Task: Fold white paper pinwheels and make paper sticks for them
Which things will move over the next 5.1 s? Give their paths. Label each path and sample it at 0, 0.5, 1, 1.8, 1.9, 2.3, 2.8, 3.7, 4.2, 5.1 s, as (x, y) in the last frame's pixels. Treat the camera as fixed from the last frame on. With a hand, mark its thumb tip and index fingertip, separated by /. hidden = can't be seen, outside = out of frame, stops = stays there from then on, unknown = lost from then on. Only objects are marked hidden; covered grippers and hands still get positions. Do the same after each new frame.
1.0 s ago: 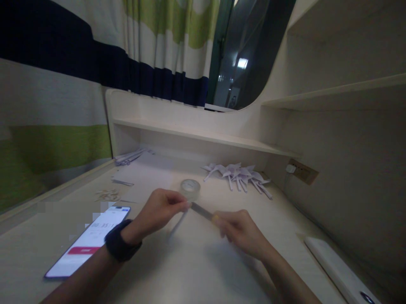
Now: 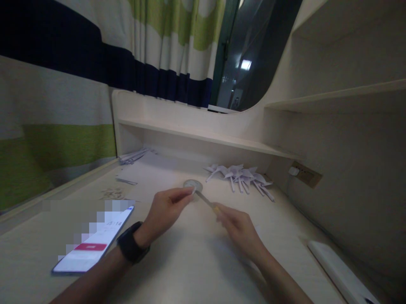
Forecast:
yellow utility knife: (218, 210) (219, 211) (212, 214) (231, 229) (237, 213) (226, 205) (229, 209) (231, 206) (238, 209) (248, 215)
rolled white paper stick: (192, 193) (192, 195) (189, 195) (188, 194) (188, 194) (191, 197) (190, 203) (190, 199) (192, 202) (196, 212)
left hand: (193, 197)/(196, 190) (190, 196)/(196, 191) (188, 194)/(192, 194) (187, 191)/(191, 194) (188, 191)/(191, 194) (189, 196)/(195, 196) (188, 200)/(194, 202) (190, 199)/(193, 200) (195, 200)/(196, 203) (201, 208)/(202, 209)
right hand: (218, 213)/(212, 206) (220, 214)/(213, 206) (217, 227)/(209, 208) (227, 207)/(221, 202) (230, 202)/(227, 199) (230, 209)/(223, 201) (233, 214)/(218, 204) (233, 209)/(227, 200) (237, 208)/(234, 211) (216, 204)/(214, 209)

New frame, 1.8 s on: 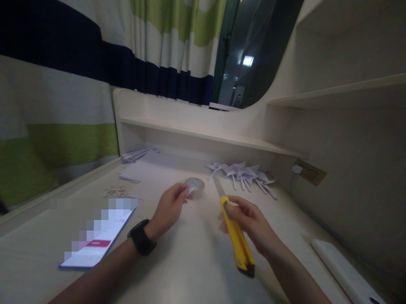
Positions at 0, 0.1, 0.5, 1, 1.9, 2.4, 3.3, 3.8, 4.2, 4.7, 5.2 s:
yellow utility knife: (233, 226) (238, 211) (228, 203) (231, 206) (233, 204) (239, 207) (242, 208) stops
rolled white paper stick: (189, 192) (189, 192) (193, 195) (192, 201) (191, 197) (194, 200) (198, 210) (190, 228) (195, 233) (208, 204) (208, 199)
square white paper sheet: (241, 249) (241, 249) (241, 249) (241, 249) (241, 249) (241, 249) (241, 249) (241, 249) (241, 249) (241, 249) (235, 239)
left hand: (189, 189)/(193, 192) (189, 189)/(192, 192) (191, 194)/(196, 194) (190, 198)/(196, 200) (191, 197)/(195, 198) (197, 198)/(197, 201) (203, 206)/(204, 207) (205, 205)/(204, 210) (209, 206)/(206, 210) (203, 200)/(204, 201) (221, 269)/(233, 246)
right hand: (229, 204)/(222, 200) (232, 199)/(229, 197) (232, 207)/(224, 199) (235, 212)/(220, 202) (234, 207)/(228, 198) (239, 206)/(236, 209) (217, 202)/(216, 207) (209, 208)/(207, 211) (210, 207)/(209, 210) (213, 189)/(217, 193) (212, 186)/(213, 185)

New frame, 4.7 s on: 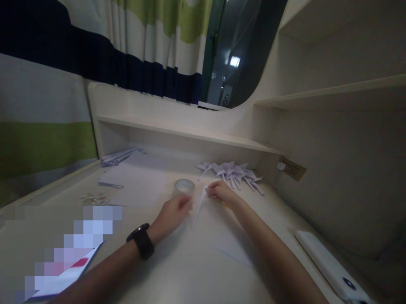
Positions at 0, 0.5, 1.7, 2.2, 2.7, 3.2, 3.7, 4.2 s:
square white paper sheet: (236, 248) (227, 241) (201, 239) (196, 228) (194, 234) (195, 234) (186, 231) (188, 233)
left hand: (194, 202)/(195, 202) (214, 271)/(226, 246) (188, 244)/(190, 223) (189, 206)/(188, 198) (192, 236)/(196, 218) (178, 240)/(178, 217) (167, 226)/(173, 217) (174, 218)/(177, 222)
right hand: (204, 190)/(208, 193) (203, 186)/(204, 185) (216, 242)/(212, 225) (210, 237)/(205, 225) (198, 242)/(193, 222) (217, 247)/(213, 224) (200, 255)/(193, 230) (199, 259)/(194, 234)

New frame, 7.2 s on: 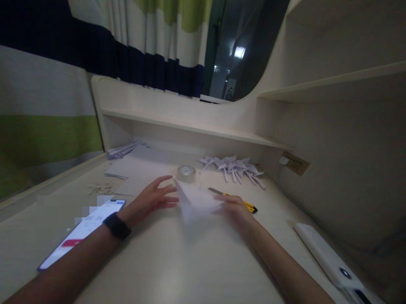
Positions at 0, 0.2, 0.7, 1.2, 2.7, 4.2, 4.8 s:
square white paper sheet: (195, 203) (196, 189) (195, 187) (211, 224) (210, 222) (212, 217) (204, 222)
left hand: (172, 189)/(176, 181) (178, 190)/(182, 193) (190, 185)/(190, 191) (207, 212)/(204, 205) (199, 205)/(201, 201) (199, 204)/(201, 203) (205, 196)/(205, 195)
right hand: (222, 206)/(217, 198) (215, 203)/(213, 194) (214, 207)/(211, 194) (205, 213)/(207, 202) (209, 210)/(211, 200) (229, 190)/(227, 193) (214, 188)/(211, 191)

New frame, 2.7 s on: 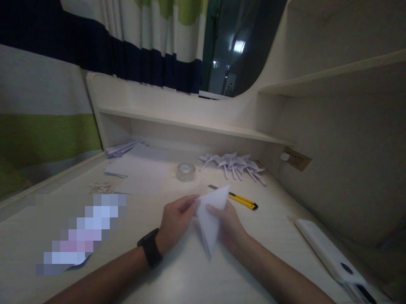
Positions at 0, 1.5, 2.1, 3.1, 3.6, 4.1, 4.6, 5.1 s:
square white paper sheet: (210, 219) (212, 214) (204, 219) (198, 219) (200, 223) (200, 223) (202, 225) (203, 226)
left hand: (198, 202)/(201, 198) (198, 201)/(201, 200) (204, 193)/(205, 192) (198, 196)/(201, 188) (198, 199)/(202, 189) (200, 200)/(205, 190) stops
right hand: (208, 207)/(211, 197) (228, 187)/(227, 189) (213, 185)/(211, 188) (204, 192)/(199, 197) (208, 185)/(206, 188) (211, 183)/(211, 184) stops

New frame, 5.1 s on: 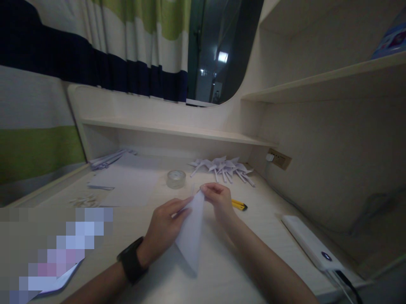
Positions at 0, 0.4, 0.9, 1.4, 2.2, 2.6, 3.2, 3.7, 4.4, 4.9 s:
square white paper sheet: (192, 231) (192, 232) (192, 235) (192, 235) (191, 229) (189, 225) (185, 215) (181, 226) (182, 206) (178, 214)
left hand: (189, 208)/(195, 198) (190, 209)/(194, 199) (190, 210)/(196, 199) (190, 210)/(195, 199) (190, 206)/(189, 195) (187, 204)/(186, 194) (183, 198)/(178, 189) (181, 193)/(181, 200) (180, 197)/(178, 207) (180, 196)/(178, 205)
right hand: (202, 188)/(202, 188) (202, 187)/(202, 189) (203, 185)/(203, 189) (199, 187)/(200, 195) (195, 190)/(195, 202) (191, 195)/(193, 206) (187, 199)/(190, 211) (181, 210)/(188, 218) (188, 204)/(192, 211) (184, 208)/(191, 217)

